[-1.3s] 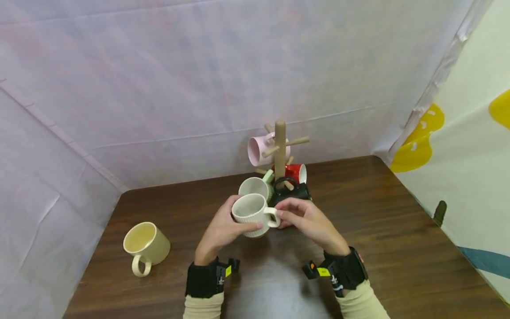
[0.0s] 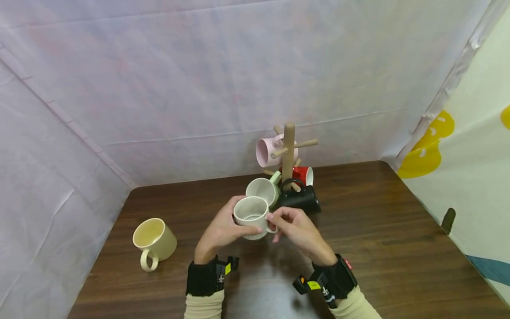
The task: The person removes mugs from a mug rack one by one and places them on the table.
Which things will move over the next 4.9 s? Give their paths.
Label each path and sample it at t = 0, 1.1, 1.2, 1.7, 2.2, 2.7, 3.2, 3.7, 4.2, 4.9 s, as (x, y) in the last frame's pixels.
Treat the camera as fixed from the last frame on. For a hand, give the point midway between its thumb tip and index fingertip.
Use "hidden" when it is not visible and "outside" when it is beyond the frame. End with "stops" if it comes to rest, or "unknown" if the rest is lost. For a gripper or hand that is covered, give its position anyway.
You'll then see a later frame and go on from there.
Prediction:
white ribbed mug: (252, 218) (249, 218) (249, 219) (242, 220) (238, 218) (230, 219) (225, 220) (221, 219) (214, 222) (207, 226)
left hand: (255, 213) (250, 213) (250, 214) (243, 215) (232, 213) (223, 212) (210, 212) (200, 213) (194, 210) (190, 207)
right hand: (265, 219) (263, 221) (263, 222) (257, 224) (252, 221) (244, 222) (237, 223) (232, 222) (224, 225) (216, 230)

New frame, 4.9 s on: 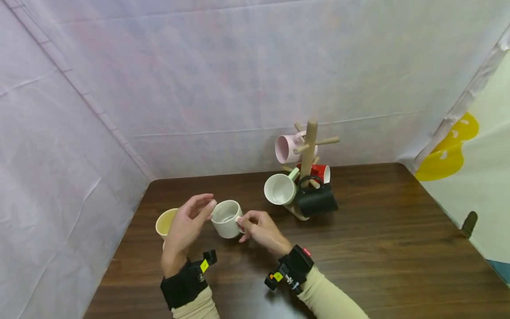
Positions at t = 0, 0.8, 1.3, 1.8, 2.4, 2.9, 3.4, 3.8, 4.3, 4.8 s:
white ribbed mug: (227, 219) (223, 221) (222, 223) (223, 226) (225, 227) (227, 229) (227, 229) stops
left hand: (213, 199) (216, 197) (215, 196) (216, 197) (218, 197) (219, 197) (222, 198) (224, 199) (231, 199) (242, 200)
right hand: (235, 222) (232, 225) (230, 227) (232, 230) (235, 234) (237, 237) (237, 237) (239, 235) (255, 223) (274, 211)

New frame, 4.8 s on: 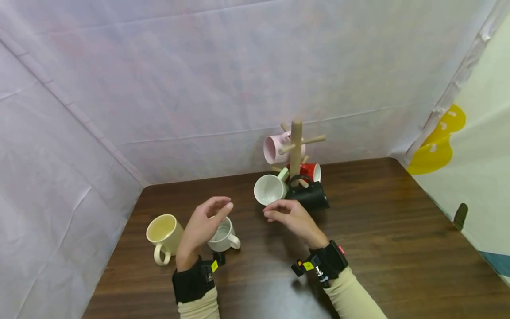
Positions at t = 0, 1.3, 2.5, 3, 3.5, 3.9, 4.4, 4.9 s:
left hand: (230, 202) (257, 207) stops
right hand: (262, 212) (322, 185) (318, 194) (316, 188) (313, 185) (310, 187) stops

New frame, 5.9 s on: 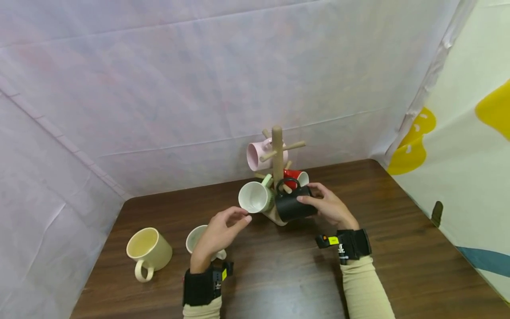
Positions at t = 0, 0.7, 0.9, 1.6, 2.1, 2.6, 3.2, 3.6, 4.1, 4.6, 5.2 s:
black mug: (296, 204) (297, 204) (298, 205) (297, 208) (296, 210) (295, 213) (294, 216) (292, 221) (290, 225) stops
left hand: (248, 216) (254, 213) (254, 212) (255, 209) (254, 206) (257, 206) (261, 207) (265, 206) (272, 210) (276, 214) (276, 216)
right hand: (299, 191) (302, 191) (302, 191) (300, 194) (298, 197) (297, 199) (295, 201) (291, 206) (287, 210) (287, 212) (285, 214)

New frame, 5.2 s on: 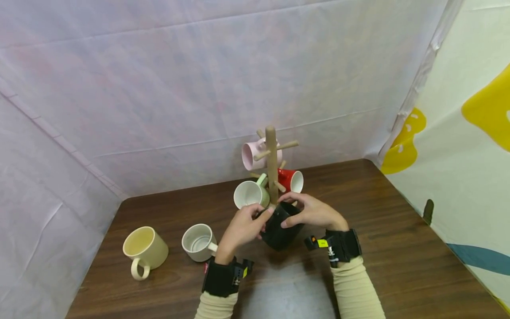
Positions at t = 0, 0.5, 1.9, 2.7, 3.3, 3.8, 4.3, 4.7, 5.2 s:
black mug: (283, 225) (282, 226) (279, 223) (274, 226) (266, 226) (262, 228) (258, 229) (256, 230) (254, 233)
left hand: (269, 214) (268, 217) (258, 220) (250, 223) (243, 224) (239, 227) (235, 229) stops
right hand: (279, 212) (278, 212) (276, 210) (285, 198) (288, 199) (287, 202) stops

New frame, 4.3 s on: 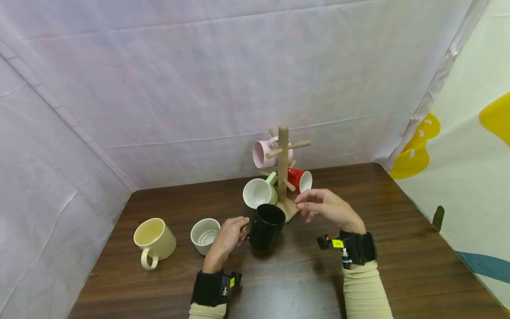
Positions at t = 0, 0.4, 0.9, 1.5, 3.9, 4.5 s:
black mug: (266, 227) (265, 228) (263, 231) (259, 233) hidden (256, 239)

